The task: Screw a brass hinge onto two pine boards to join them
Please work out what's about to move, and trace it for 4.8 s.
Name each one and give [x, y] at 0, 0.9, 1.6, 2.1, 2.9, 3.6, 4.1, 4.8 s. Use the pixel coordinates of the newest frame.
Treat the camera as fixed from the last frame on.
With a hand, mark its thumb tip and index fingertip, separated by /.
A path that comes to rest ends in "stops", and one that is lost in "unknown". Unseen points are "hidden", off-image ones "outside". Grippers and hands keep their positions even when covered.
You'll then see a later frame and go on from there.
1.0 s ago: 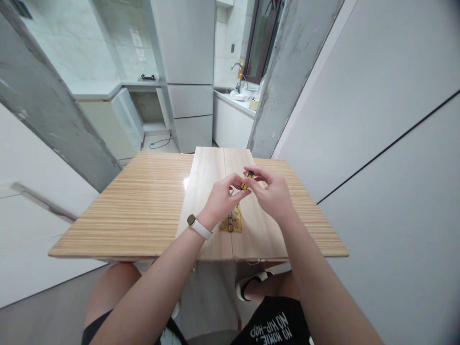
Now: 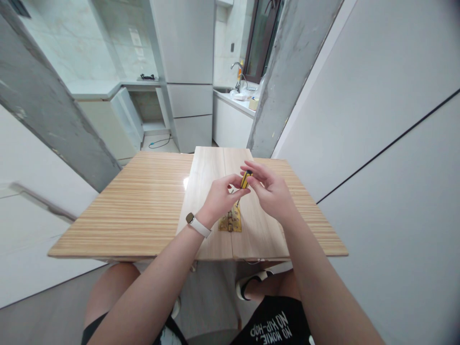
right hand: [247, 178]/[242, 167] [247, 179]/[246, 170] [243, 180]/[249, 176] [247, 179]/[247, 174] [244, 180]/[245, 171] [241, 181]/[243, 173] [248, 181]/[242, 172] [245, 180]/[247, 171]

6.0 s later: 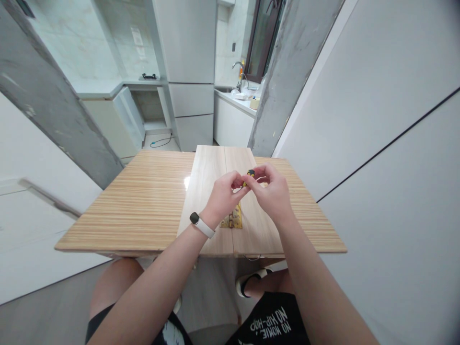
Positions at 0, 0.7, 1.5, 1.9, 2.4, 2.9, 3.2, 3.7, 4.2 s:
left hand: [251, 185]/[243, 187] [253, 189]/[248, 186] [251, 191]/[254, 187] [255, 190]/[248, 185] [252, 187]/[244, 189] [252, 188]/[247, 186] stops

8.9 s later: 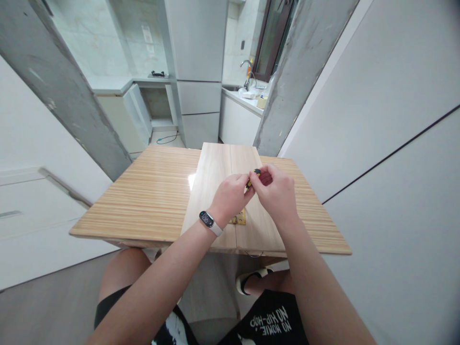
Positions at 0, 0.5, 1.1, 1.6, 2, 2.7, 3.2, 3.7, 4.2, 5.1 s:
right hand: [252, 173]/[255, 178] [253, 173]/[257, 179] [256, 175]/[248, 169] [256, 177]/[253, 174] [255, 176]/[255, 174] [252, 174]/[254, 176] [252, 174]/[248, 173] [251, 173]/[252, 175] stops

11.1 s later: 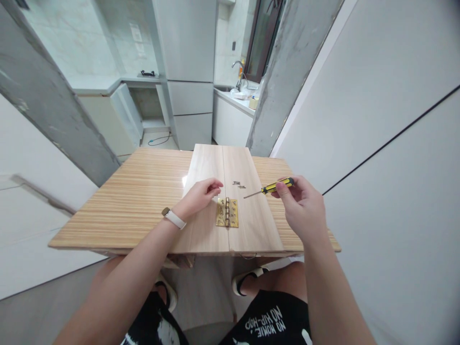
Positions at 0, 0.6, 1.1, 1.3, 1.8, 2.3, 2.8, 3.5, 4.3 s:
yellow and black screwdriver: [270, 188] [270, 197] [254, 230] [255, 230] [261, 224] [271, 201] [254, 234] [255, 233] [240, 186]
left hand: [220, 191]/[222, 190] [220, 203]/[222, 203] [220, 203]/[222, 203] [221, 203]/[223, 204] [221, 204]/[224, 204] [221, 206]/[225, 206] [221, 206]/[224, 204] [221, 206]/[224, 204] [222, 206]/[225, 199]
right hand: [277, 182]/[278, 185] [259, 193]/[259, 192] [226, 218]/[233, 214] [227, 217]/[233, 213] [232, 208]/[238, 205] [264, 187]/[256, 185] [223, 224]/[233, 213] [226, 224]/[233, 212] [259, 165]/[243, 170]

